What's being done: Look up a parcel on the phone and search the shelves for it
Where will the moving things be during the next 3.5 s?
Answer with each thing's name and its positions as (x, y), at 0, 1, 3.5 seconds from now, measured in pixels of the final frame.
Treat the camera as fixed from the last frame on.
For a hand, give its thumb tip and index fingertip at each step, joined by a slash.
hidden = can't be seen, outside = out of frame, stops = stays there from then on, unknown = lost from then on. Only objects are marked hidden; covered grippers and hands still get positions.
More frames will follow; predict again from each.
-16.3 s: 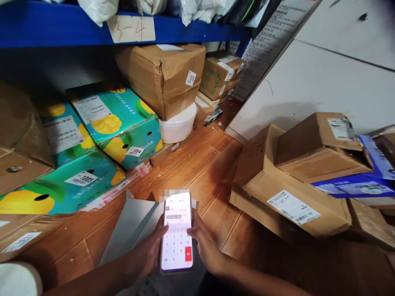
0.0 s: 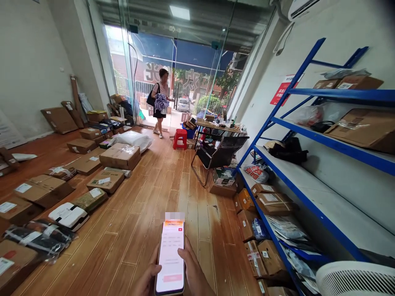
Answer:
left hand: (159, 269)/(162, 244) (167, 268)/(159, 243) (168, 278)/(166, 246)
right hand: (179, 247)/(173, 236) (175, 270)/(172, 239) (183, 238)/(176, 242)

